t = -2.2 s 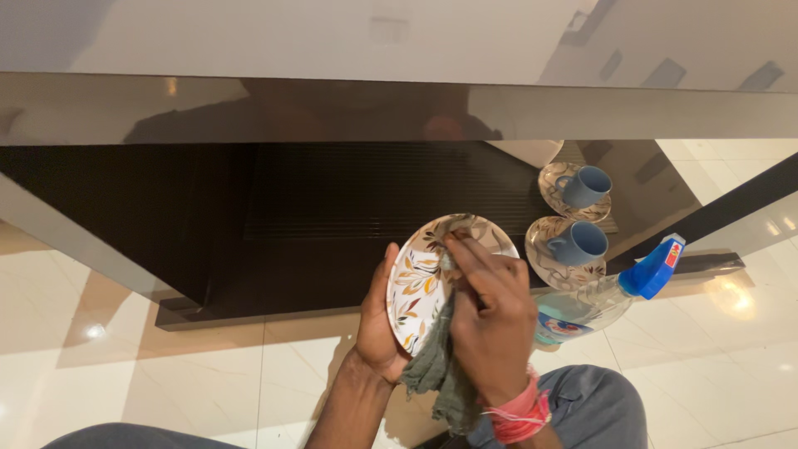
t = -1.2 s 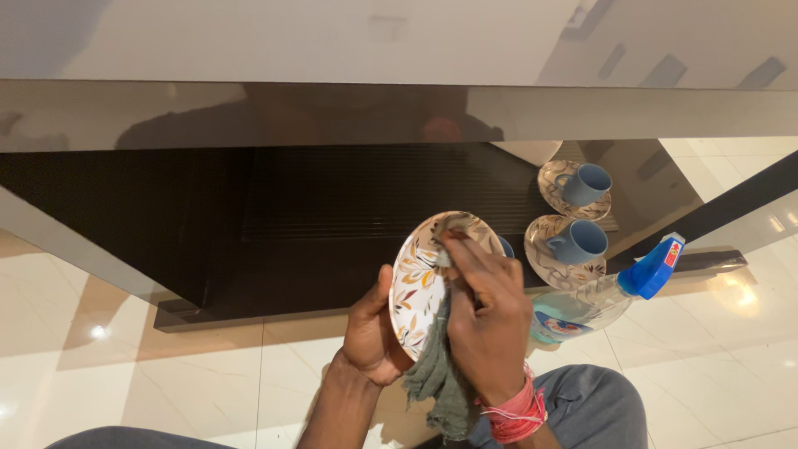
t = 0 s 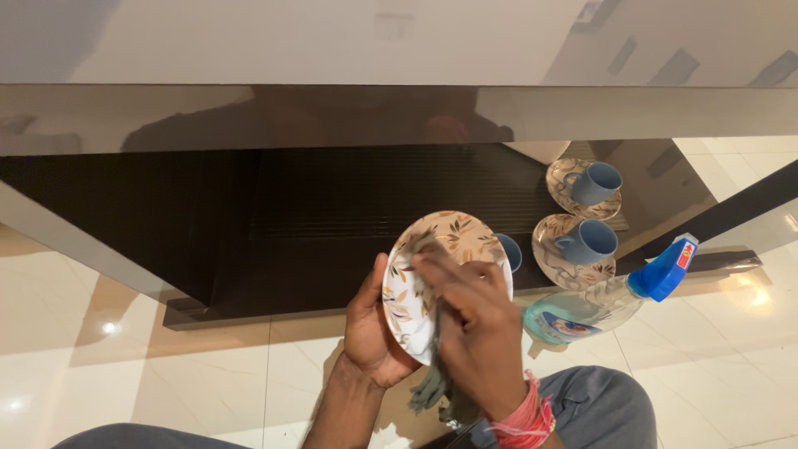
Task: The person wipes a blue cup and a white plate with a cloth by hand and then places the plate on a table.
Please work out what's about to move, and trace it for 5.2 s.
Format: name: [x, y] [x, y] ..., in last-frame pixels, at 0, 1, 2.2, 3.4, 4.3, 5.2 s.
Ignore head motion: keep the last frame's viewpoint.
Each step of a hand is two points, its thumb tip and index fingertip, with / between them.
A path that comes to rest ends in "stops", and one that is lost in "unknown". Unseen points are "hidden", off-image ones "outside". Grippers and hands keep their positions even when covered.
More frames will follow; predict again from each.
white leaf-patterned plate: [446, 288] [447, 284] [445, 284] [438, 275] [436, 244] [429, 246]
gray-green cloth: [439, 359] [444, 334] [438, 342] [427, 327] [424, 317] [414, 320]
left hand: [377, 259]/[436, 255] [391, 254]/[439, 248] [398, 252]/[436, 249] [384, 247]/[429, 256] [384, 213]/[434, 212] [375, 213]/[434, 214]
right hand: [447, 302]/[420, 268] [460, 289]/[440, 255] [452, 288]/[440, 264] [434, 312]/[407, 282] [427, 280]/[415, 262] [422, 296]/[410, 276]

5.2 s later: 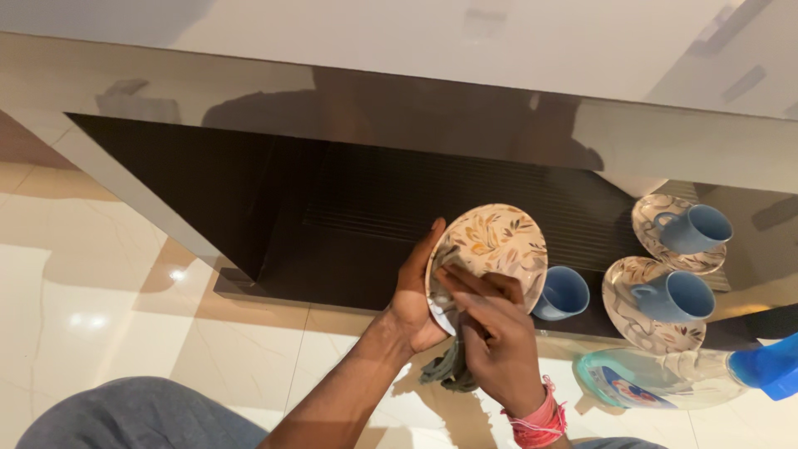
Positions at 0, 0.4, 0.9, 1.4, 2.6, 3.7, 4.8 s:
white leaf-patterned plate: [486, 271] [504, 282] [501, 282] [509, 295] [509, 295] [505, 295] [499, 291]
gray-green cloth: [455, 347] [480, 351] [471, 356] [493, 358] [490, 359] [472, 365] [473, 361]
left hand: [434, 224]/[499, 236] [449, 253]/[499, 259] [444, 241]/[502, 255] [454, 260]/[510, 269] [458, 258]/[514, 266] [458, 248]/[514, 257] [451, 246]/[503, 248]
right hand: [469, 322]/[460, 298] [513, 294]/[520, 245] [487, 329]/[474, 301] [525, 296]/[531, 254] [522, 310]/[526, 251] [484, 318]/[481, 292] [483, 319]/[477, 263]

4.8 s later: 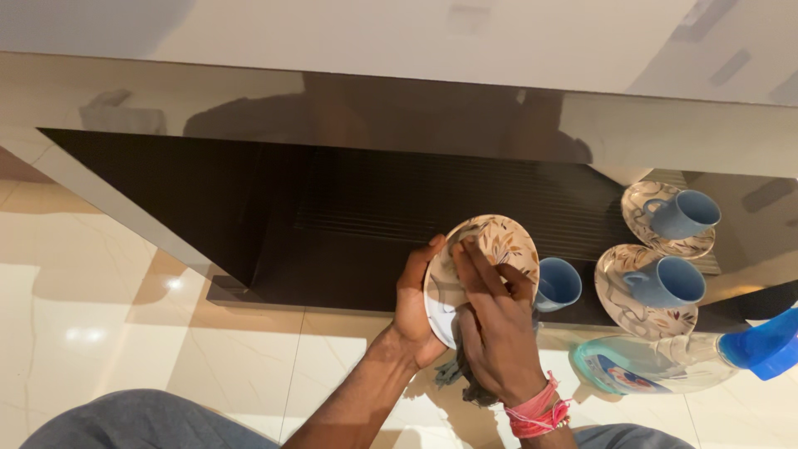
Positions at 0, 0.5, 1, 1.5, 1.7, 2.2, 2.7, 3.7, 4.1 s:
white leaf-patterned plate: [481, 283] [454, 266] [438, 250] [491, 295] [493, 299] [492, 298] [483, 294] [469, 279] [450, 265]
gray-green cloth: [459, 354] [472, 348] [451, 372] [476, 337] [472, 336] [460, 338] [478, 348] [474, 343] [466, 349]
left hand: [432, 240]/[484, 240] [400, 233]/[460, 225] [373, 225]/[430, 205] [445, 259]/[504, 256] [445, 261]/[501, 264] [440, 252]/[499, 256] [437, 251]/[491, 250] [419, 239]/[475, 236] [392, 231]/[452, 223]
right hand: [467, 312]/[459, 256] [490, 307]/[495, 255] [466, 334]/[443, 306] [502, 295]/[523, 246] [487, 301]/[500, 255] [472, 308]/[466, 258] [498, 296]/[496, 241] [494, 297]/[495, 244] [490, 302]/[485, 261]

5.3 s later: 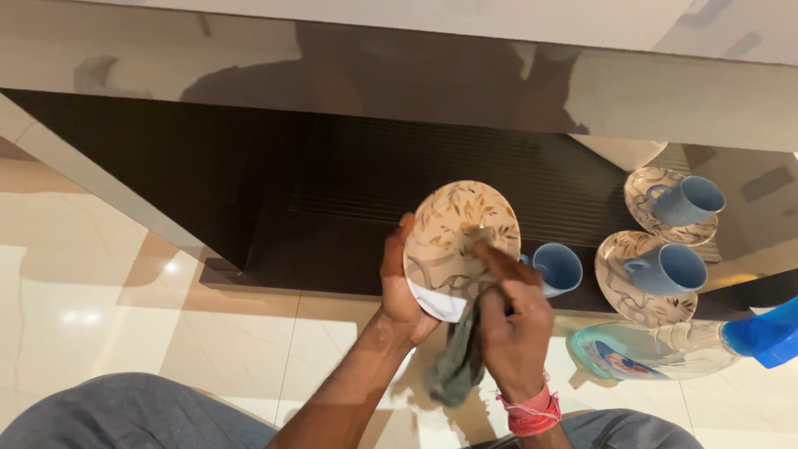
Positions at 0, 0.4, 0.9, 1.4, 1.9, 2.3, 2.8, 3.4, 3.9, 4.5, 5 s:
white leaf-patterned plate: [461, 252] [485, 275] [466, 261] [482, 267] [462, 249] [465, 250] [442, 232] [449, 237] [477, 268] [492, 283] [488, 285]
gray-green cloth: [461, 343] [464, 334] [447, 328] [447, 311] [462, 303] [425, 319] [458, 307] [462, 319] [496, 326] [553, 320] [498, 308]
left hand: [403, 220]/[460, 210] [437, 236]/[489, 233] [416, 222]/[481, 225] [431, 227]/[488, 236] [407, 211]/[469, 209] [412, 214]/[476, 213] [382, 202]/[445, 189] [393, 210]/[454, 197] [438, 223]/[495, 227] [452, 232]/[508, 248] [448, 233]/[502, 241]
right hand: [492, 291]/[477, 277] [482, 285]/[487, 240] [456, 320]/[431, 286] [451, 297]/[447, 268] [480, 310]/[455, 289] [436, 318]/[429, 266] [469, 299]/[457, 279] [477, 294]/[470, 277] [519, 284]/[507, 234] [482, 295]/[469, 254] [500, 285]/[499, 229]

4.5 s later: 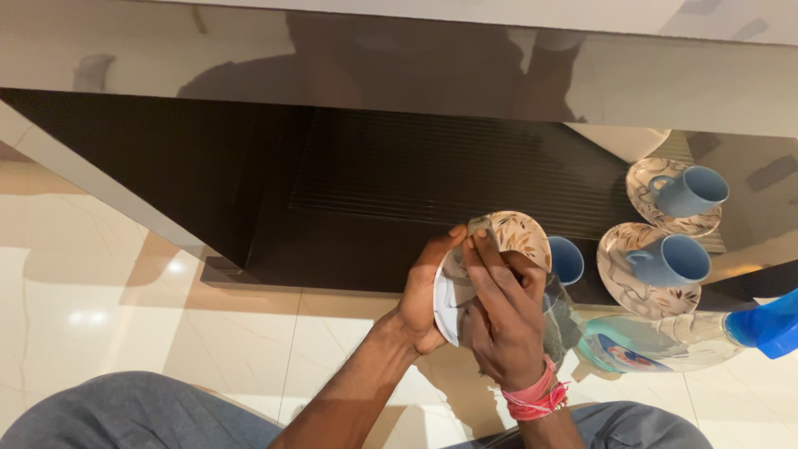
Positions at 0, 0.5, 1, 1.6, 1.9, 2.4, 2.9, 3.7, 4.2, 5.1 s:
white leaf-patterned plate: [491, 281] [488, 282] [478, 275] [480, 277] [478, 275] [478, 275] [485, 278] [482, 278] [468, 264] [472, 274]
gray-green cloth: [554, 318] [498, 306] [493, 294] [468, 310] [477, 315] [464, 314] [466, 307] [474, 320] [446, 317] [447, 311]
left hand: [450, 229]/[508, 244] [447, 230]/[502, 237] [431, 224]/[491, 230] [434, 226]/[495, 240] [430, 223]/[488, 227] [429, 222]/[495, 236] [438, 222]/[497, 236] [425, 249]/[483, 255] [410, 214]/[485, 224] [421, 223]/[488, 236]
right hand: [482, 293]/[467, 251] [500, 282]/[498, 225] [509, 279]/[512, 228] [458, 309]/[444, 271] [494, 284]/[493, 244] [449, 315]/[432, 277] [469, 301]/[459, 259] [487, 286]/[486, 252] [446, 321]/[421, 293] [448, 322]/[422, 282]

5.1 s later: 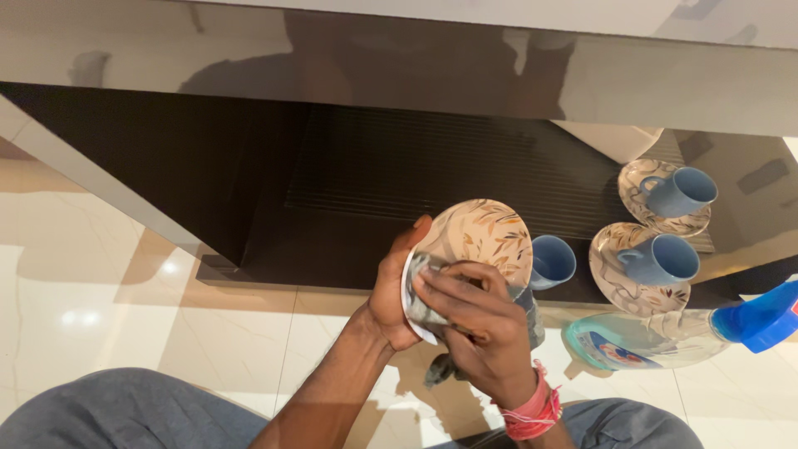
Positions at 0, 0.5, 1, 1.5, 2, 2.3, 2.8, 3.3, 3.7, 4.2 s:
white leaf-patterned plate: [468, 272] [477, 277] [470, 271] [482, 282] [471, 278] [465, 276] [480, 281] [461, 268] [453, 265] [460, 278]
gray-green cloth: [443, 309] [479, 334] [444, 310] [486, 322] [447, 301] [443, 312] [480, 322] [440, 316] [482, 305] [481, 304]
left hand: [417, 221]/[483, 234] [420, 249]/[472, 264] [421, 227]/[479, 246] [429, 246]/[484, 256] [419, 235]/[481, 255] [418, 222]/[488, 239] [436, 252]/[491, 262] [412, 222]/[480, 238] [409, 222]/[470, 230] [430, 233]/[481, 243]
right hand: [444, 320]/[418, 280] [506, 286]/[506, 237] [453, 316]/[431, 268] [508, 286]/[506, 241] [452, 312]/[439, 265] [436, 331]/[421, 294] [495, 282]/[501, 234] [440, 337]/[419, 303] [497, 308]/[464, 284] [493, 286]/[490, 237]

